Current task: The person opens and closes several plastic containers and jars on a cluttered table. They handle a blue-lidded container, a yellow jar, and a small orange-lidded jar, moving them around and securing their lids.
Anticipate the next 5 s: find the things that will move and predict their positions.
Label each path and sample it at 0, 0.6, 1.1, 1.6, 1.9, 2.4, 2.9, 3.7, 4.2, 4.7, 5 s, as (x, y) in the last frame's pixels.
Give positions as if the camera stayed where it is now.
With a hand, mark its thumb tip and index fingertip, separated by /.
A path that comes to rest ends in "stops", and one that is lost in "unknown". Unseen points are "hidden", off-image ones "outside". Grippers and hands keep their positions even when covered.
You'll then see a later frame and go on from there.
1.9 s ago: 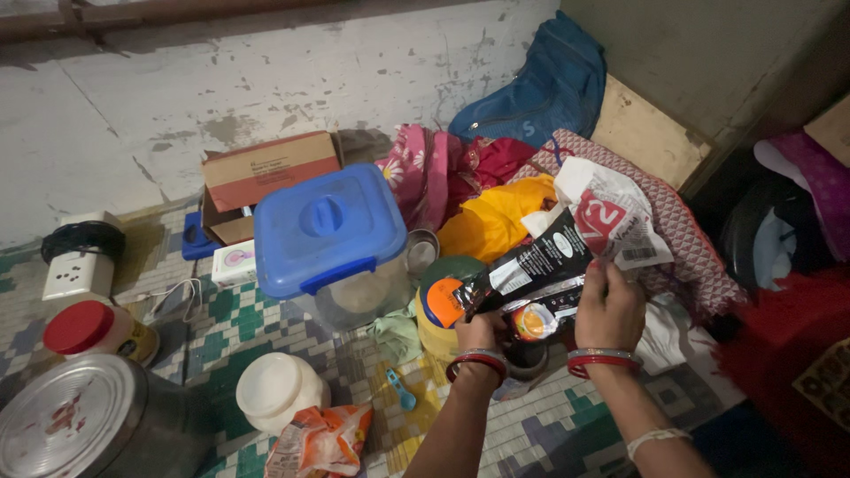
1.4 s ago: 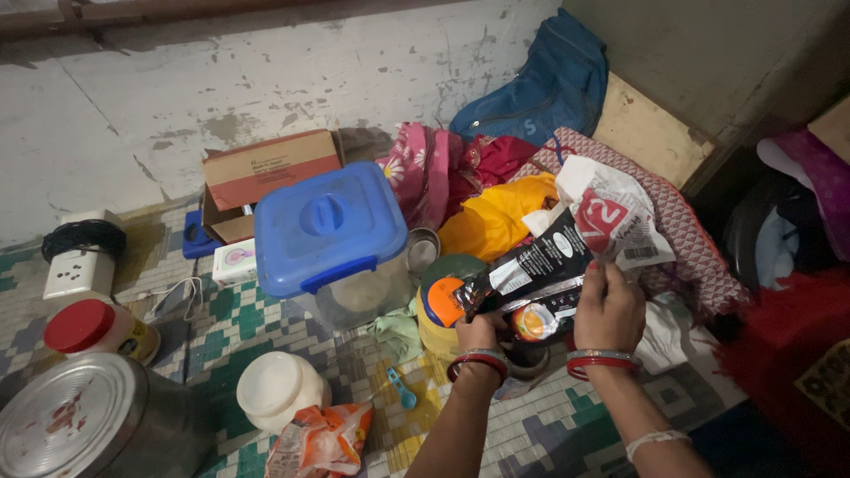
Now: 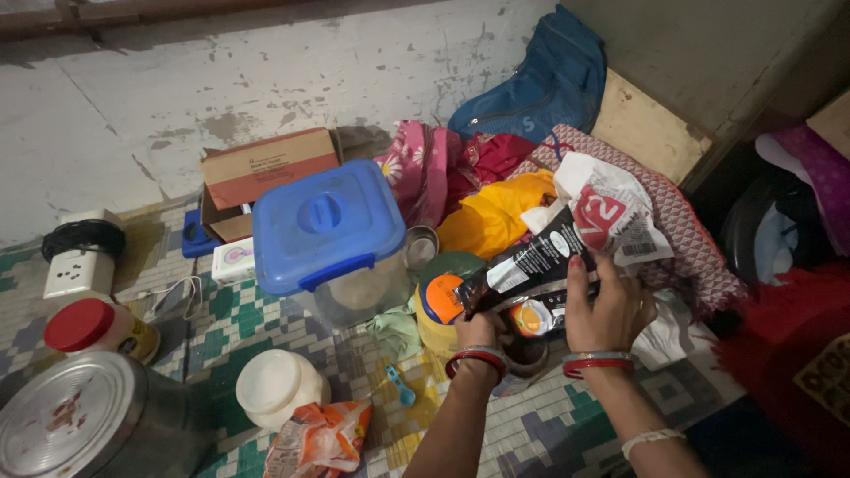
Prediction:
left hand: (492, 317)/(495, 307) (490, 314)/(488, 305) (490, 308)/(492, 301) (498, 314)/(498, 298) (503, 318)/(505, 310) (509, 303)/(506, 289) (480, 278)/(497, 280) (477, 280)/(477, 282) (477, 278)/(484, 282) stops
right hand: (572, 263)/(584, 255) (574, 255)/(581, 259) (576, 258)/(583, 260) (575, 258)/(586, 258) (572, 269)/(587, 253) (578, 271)/(596, 255) (572, 252)/(591, 251) (558, 249)/(580, 257) (552, 252)/(580, 250) stops

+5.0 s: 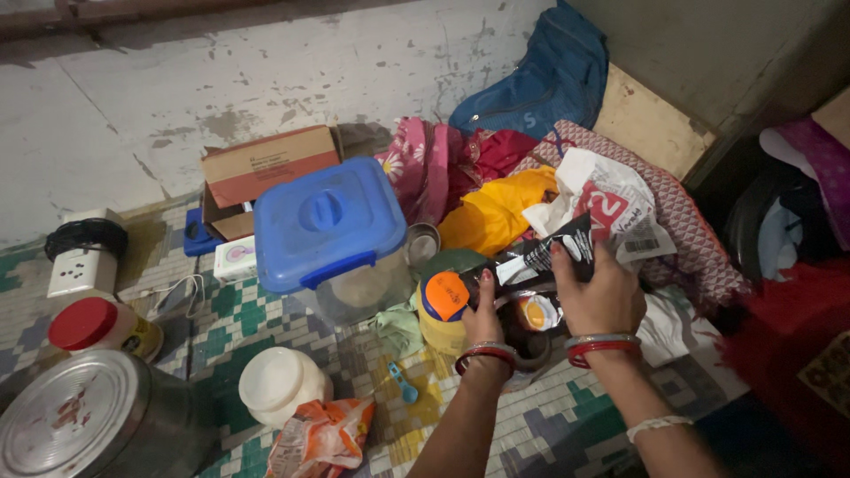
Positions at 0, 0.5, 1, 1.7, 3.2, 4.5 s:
right hand: (551, 250)/(584, 243) (557, 245)/(583, 240) (558, 245)/(584, 239) (559, 246)/(583, 239) (557, 272)/(592, 226) (563, 268)/(594, 227)

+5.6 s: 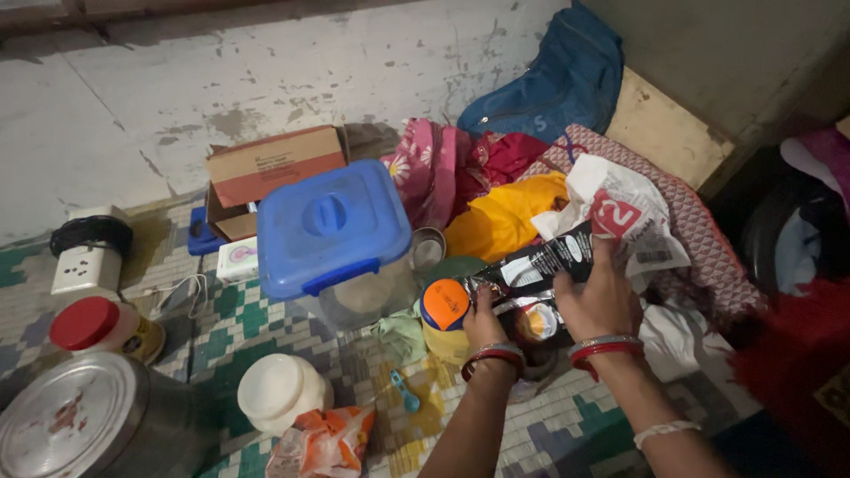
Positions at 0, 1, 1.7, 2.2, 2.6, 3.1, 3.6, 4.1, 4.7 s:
black foil packet: (535, 281) (538, 274) (528, 270) (542, 259) (556, 248) (567, 238) (568, 242) (575, 252) (610, 281)
left hand: (479, 283)/(490, 281) (498, 284)/(493, 280) (499, 286)/(494, 283) (529, 274)/(524, 271) (547, 255)/(537, 252) (557, 237)/(540, 235) (569, 240)/(548, 235) (578, 233)/(551, 230) (515, 229)/(510, 224)
right hand: (560, 273)/(595, 230) (560, 280)/(590, 232) (571, 277)/(593, 237) (602, 258)/(625, 216) (627, 240)/(644, 210) (654, 222)/(669, 196) (661, 223)/(690, 180) (666, 223)/(695, 173) (562, 228)/(567, 184)

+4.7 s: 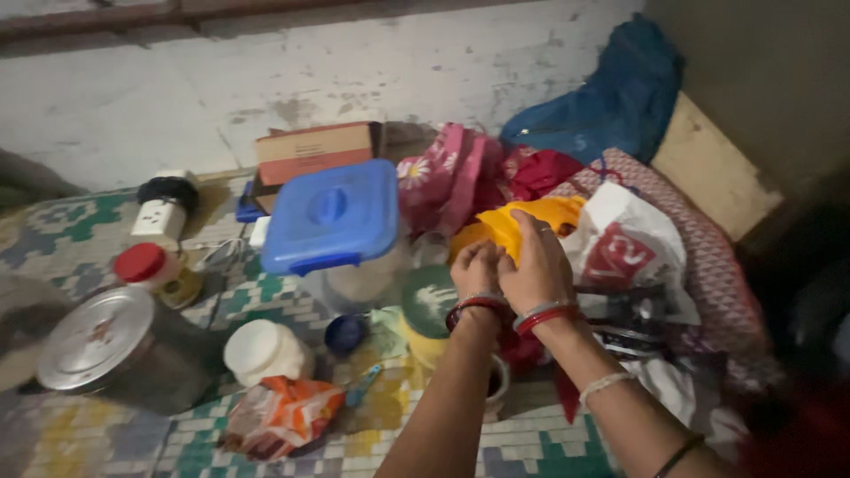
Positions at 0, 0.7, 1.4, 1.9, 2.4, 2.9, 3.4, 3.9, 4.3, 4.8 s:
orange and blue lid: (345, 333) hidden hidden hidden hidden hidden (356, 297) hidden hidden hidden
left hand: (488, 246)/(487, 240) (313, 271)/(319, 271) (311, 285)/(308, 303) (350, 316)/(347, 308) (355, 323)/(352, 309) (368, 328)/(369, 311) (338, 292)/(343, 300) (372, 271)/(378, 273) (425, 286)/(430, 286) (478, 331)/(481, 323)
right hand: (506, 253)/(517, 210) (303, 280)/(304, 253) (335, 299)/(342, 292) (341, 305)/(362, 298) (351, 311)/(359, 314) (356, 311)/(356, 324) (365, 295)/(374, 294) (394, 270)/(399, 274) (465, 277)/(482, 284) (520, 323)/(526, 331)

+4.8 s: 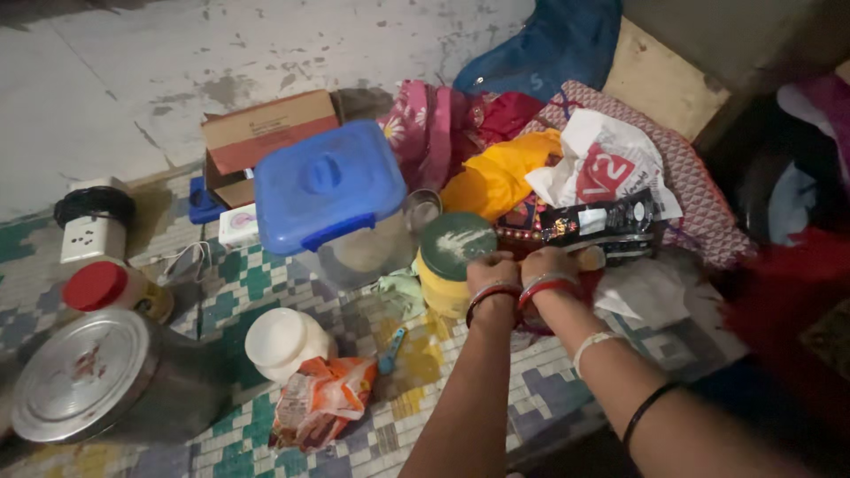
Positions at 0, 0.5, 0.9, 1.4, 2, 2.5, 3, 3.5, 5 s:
orange and blue lid: hidden (518, 285) (508, 292) (553, 286) (554, 275) (553, 275) (540, 274) (530, 271) (539, 270)
small clear jar with dark contents: hidden hidden hidden (548, 314) (552, 301) (550, 300) (542, 300) (533, 302) (539, 299)
left hand: (512, 261)/(510, 254) (516, 285)/(513, 272) (512, 289)/(504, 282) (570, 324)/(552, 277) (578, 314)/(553, 261) (572, 322)/(550, 258) (567, 314)/(533, 259) (553, 312)/(523, 259) (562, 307)/(531, 258)
right hand: (535, 251)/(539, 258) (526, 272)/(526, 269) (516, 287)/(512, 276) (543, 297)/(554, 268) (546, 283)/(557, 260) (541, 289)/(551, 260) (535, 296)/(539, 252) (530, 296)/(534, 247) (533, 288)/(544, 253)

